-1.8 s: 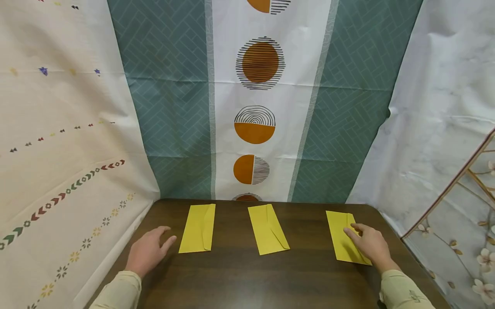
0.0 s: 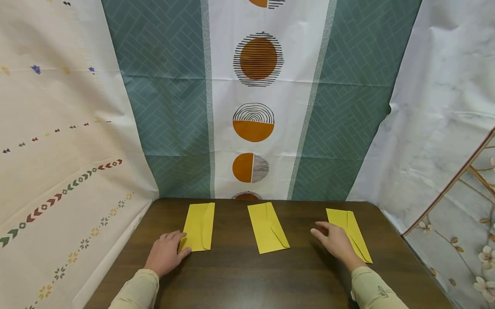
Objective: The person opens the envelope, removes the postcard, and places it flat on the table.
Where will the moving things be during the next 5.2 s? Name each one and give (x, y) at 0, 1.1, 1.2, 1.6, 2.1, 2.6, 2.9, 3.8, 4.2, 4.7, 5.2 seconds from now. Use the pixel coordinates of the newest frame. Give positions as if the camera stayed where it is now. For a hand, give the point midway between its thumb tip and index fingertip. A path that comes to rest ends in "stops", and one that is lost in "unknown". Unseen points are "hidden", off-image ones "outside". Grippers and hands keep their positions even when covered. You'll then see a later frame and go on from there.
right hand: (313, 229) (303, 229) (301, 229) (287, 227) (260, 229) (231, 234) (215, 239) (206, 240) stops

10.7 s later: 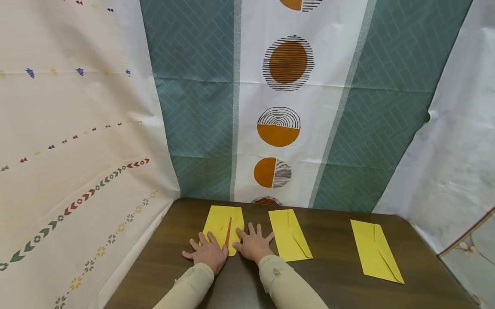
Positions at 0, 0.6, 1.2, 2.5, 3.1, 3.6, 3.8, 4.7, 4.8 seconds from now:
right hand: (233, 237) (234, 238) (234, 235) (227, 234) (229, 233) (230, 233) (230, 233) (229, 229) (230, 228)

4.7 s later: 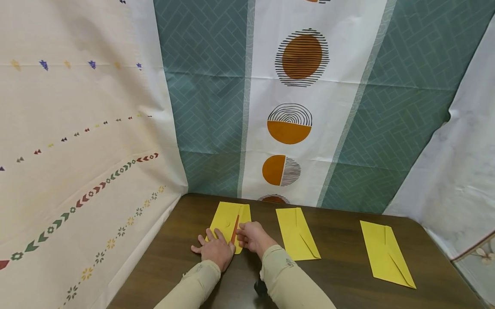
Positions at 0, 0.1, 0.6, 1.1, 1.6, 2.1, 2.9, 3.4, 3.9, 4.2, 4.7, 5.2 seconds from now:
orange postcard: (235, 229) (235, 229) (235, 229) (235, 229) (234, 229) (235, 229) (239, 228) (244, 227) (247, 228) (251, 228) (259, 229) (264, 230)
right hand: (236, 226) (237, 225) (241, 225) (233, 231) (232, 235) (235, 233) (237, 232) (244, 231) (252, 232) (256, 232) (263, 234) (269, 236)

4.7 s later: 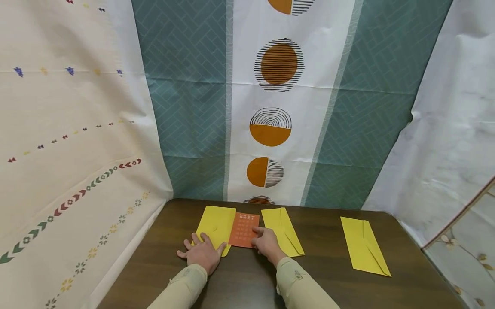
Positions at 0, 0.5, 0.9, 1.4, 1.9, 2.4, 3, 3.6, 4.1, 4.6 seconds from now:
left hand: (211, 240) (210, 240) (210, 240) (210, 240) (210, 240) (210, 240) (209, 240) (209, 240) (206, 234) (220, 220)
right hand: (249, 235) (255, 236) (256, 237) (251, 237) (246, 240) (245, 240) (244, 238) (244, 238) (258, 219) (288, 210)

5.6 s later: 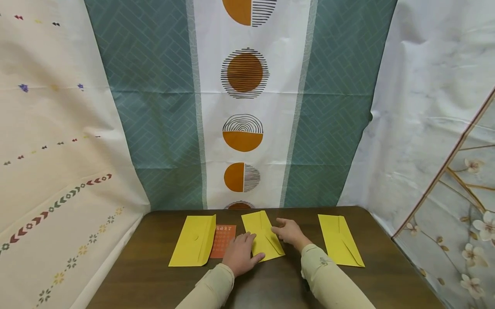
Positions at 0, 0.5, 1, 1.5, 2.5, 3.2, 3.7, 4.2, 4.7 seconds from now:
left hand: (257, 246) (255, 249) (254, 254) (254, 258) unknown
right hand: (273, 225) (269, 230) (267, 234) (263, 237) (264, 238) (275, 235) (278, 236) (277, 238) (276, 241)

